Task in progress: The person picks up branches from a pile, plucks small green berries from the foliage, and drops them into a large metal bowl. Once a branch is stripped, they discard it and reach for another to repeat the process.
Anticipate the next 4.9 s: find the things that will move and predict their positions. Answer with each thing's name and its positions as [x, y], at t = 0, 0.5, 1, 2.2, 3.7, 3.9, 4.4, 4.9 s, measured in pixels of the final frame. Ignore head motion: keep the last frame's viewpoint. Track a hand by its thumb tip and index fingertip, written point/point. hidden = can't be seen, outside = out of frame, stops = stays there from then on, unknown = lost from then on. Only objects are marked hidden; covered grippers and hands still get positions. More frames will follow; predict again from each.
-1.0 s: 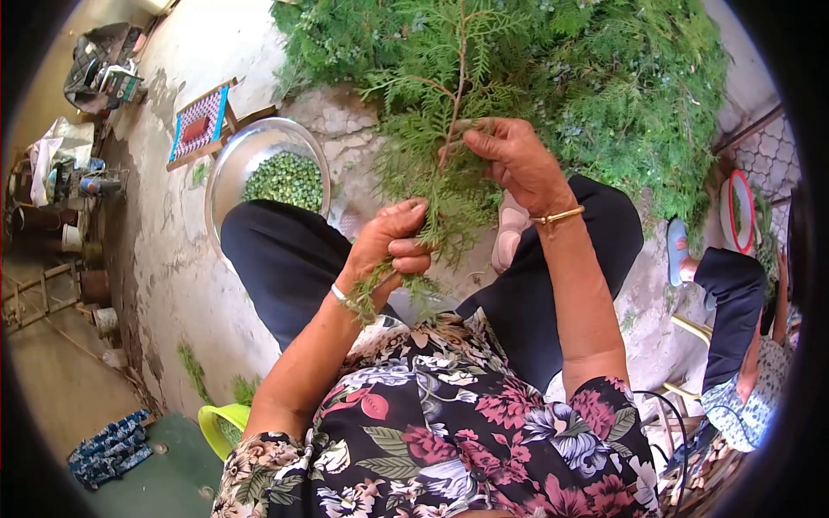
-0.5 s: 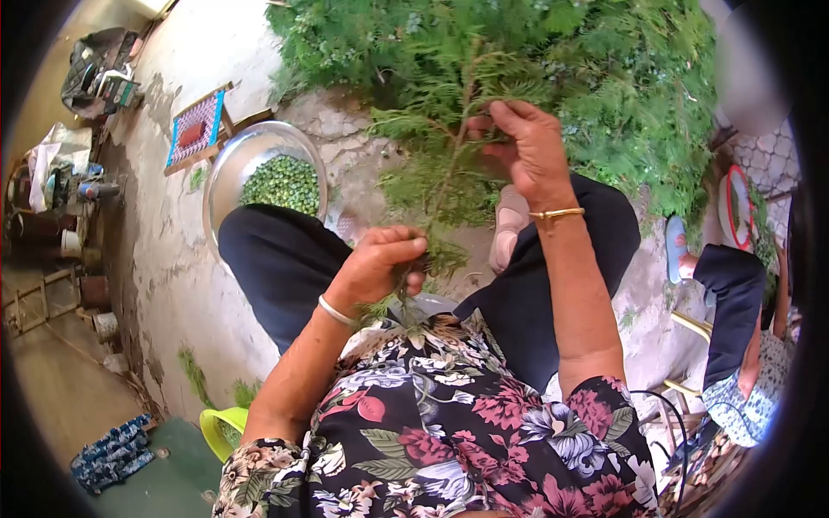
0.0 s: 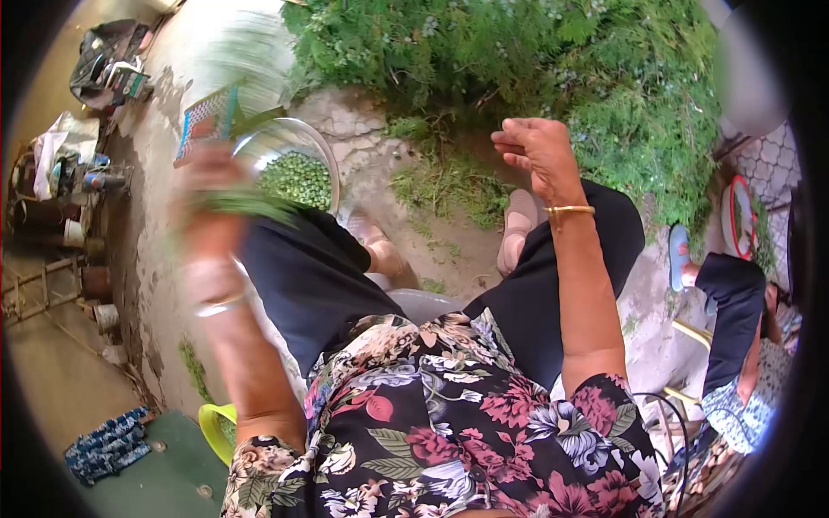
bushy cypress branch with berries: [425, 153] [425, 153] [425, 153] [424, 114] [488, 128] stops
left hand: [162, 204]/[170, 183] [205, 160]/[220, 152] [435, 191]/[419, 172] [420, 145]/[420, 123] [449, 177]/[440, 163] [476, 158]/[463, 157] [487, 203]/[474, 214] [476, 175]/[465, 168]
right hand: [505, 120]/[503, 126] [503, 120]/[501, 126] [541, 106]/[530, 109] [524, 111]/[517, 113] [515, 91]/[499, 91] [507, 90]/[492, 93] [497, 96]/[480, 111] [497, 89]/[485, 103]

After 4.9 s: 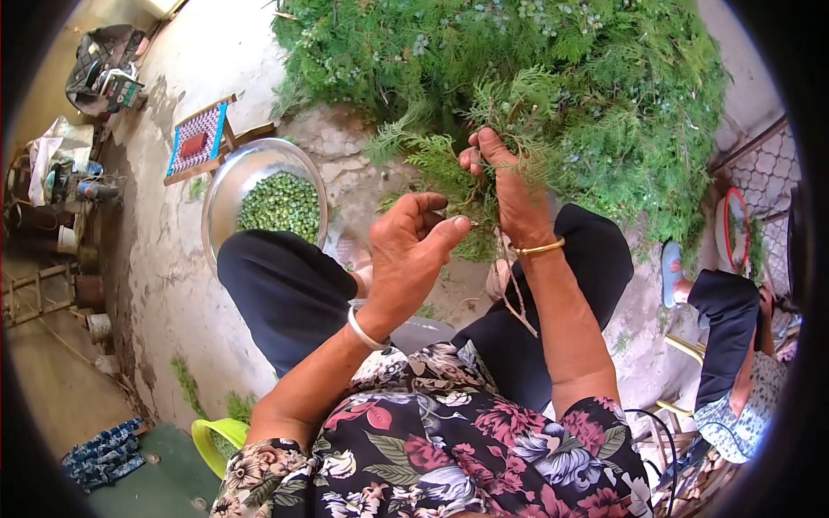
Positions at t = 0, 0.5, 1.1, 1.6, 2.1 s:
bushy cypress branch with berries: [473, 158] [471, 167] [465, 158] [425, 199] [416, 209]
left hand: [460, 221]/[450, 212] [466, 232]/[463, 231] [373, 194]/[388, 198] [395, 166]/[401, 193] [377, 179]/[376, 190]
right hand: [485, 126]/[472, 140] [476, 137]/[462, 151] [472, 161]/[470, 142] [457, 199]/[440, 168] [453, 210]/[434, 189]

